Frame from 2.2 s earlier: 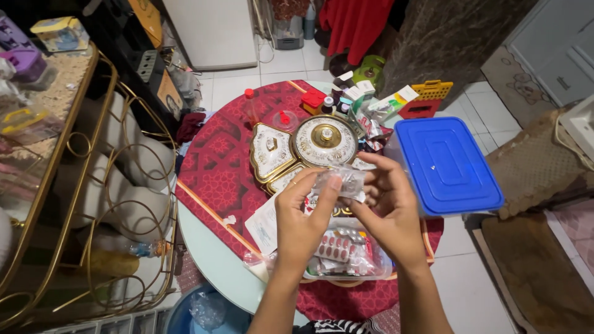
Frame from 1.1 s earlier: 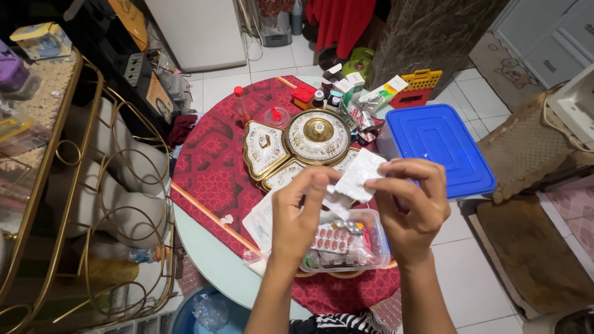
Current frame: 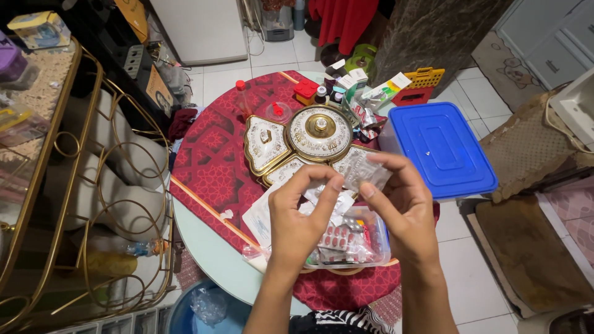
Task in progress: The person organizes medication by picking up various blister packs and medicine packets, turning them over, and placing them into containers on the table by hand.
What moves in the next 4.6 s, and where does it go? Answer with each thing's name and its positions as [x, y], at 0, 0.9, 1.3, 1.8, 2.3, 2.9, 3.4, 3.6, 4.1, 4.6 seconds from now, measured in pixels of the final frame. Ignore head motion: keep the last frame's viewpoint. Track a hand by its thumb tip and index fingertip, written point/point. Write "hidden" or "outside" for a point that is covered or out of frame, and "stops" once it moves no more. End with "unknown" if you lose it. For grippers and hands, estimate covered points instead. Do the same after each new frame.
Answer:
silver blister pack: [361, 170] [360, 186] [361, 187] [361, 191] [373, 185] [376, 169] stops
small white foil medicine strip: [334, 201] [333, 200] [334, 200] [330, 198] [339, 209] [340, 210] [345, 215] stops
left hand: [339, 180]/[335, 177] [343, 178]/[341, 172] [344, 177]/[342, 172] [343, 177]/[341, 171] [364, 203]/[354, 196] [351, 185]/[350, 187] [357, 192]/[361, 195] [358, 193]/[361, 195] [362, 196]/[364, 197] [363, 196]/[367, 199]
right hand: [364, 188]/[372, 161] [373, 188]/[379, 183] [373, 188]/[380, 185] [375, 185]/[379, 183] [384, 172]/[385, 161] [379, 182]/[395, 149] [386, 181]/[405, 150] [387, 180]/[405, 150] [386, 181]/[403, 151] [384, 182]/[399, 150]

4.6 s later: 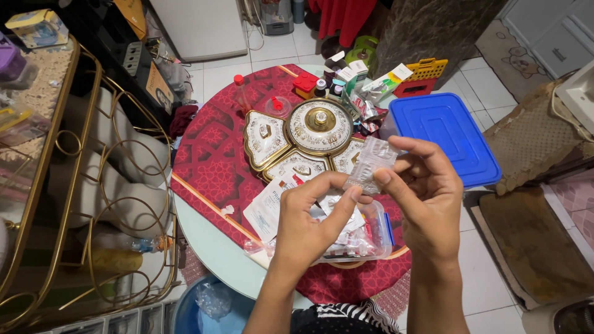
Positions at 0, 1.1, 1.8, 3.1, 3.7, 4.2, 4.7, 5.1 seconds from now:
small white foil medicine strip: [341, 212] [332, 202] [335, 208] [335, 208] [339, 210] stops
left hand: [358, 190]/[362, 192] [346, 180]/[343, 178] [345, 186]/[353, 185] [346, 186]/[352, 188] [356, 189]/[358, 193] [354, 189]/[358, 188] [355, 190]/[359, 192] [357, 189]/[360, 185]

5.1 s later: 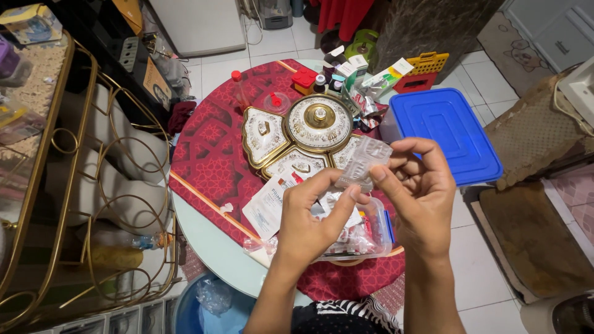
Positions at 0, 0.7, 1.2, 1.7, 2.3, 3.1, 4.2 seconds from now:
silver blister pack: [364, 163] [367, 161] [364, 150] [358, 126] [353, 105] [376, 82] [372, 74]
small white foil medicine strip: [340, 209] [342, 207] [338, 198] [335, 177] [332, 153] [323, 137] [345, 126]
left hand: [357, 189]/[359, 185] [358, 188]/[358, 187] [354, 178]/[355, 184] [347, 156]/[352, 165] [341, 136]/[345, 142] [325, 138]/[319, 130] [332, 124]/[332, 116]
right hand: [378, 171]/[397, 146] [379, 168]/[398, 146] [375, 162]/[393, 142] [368, 143]/[385, 125] [359, 127]/[372, 111] [380, 94]/[380, 88] [358, 131]/[357, 121]

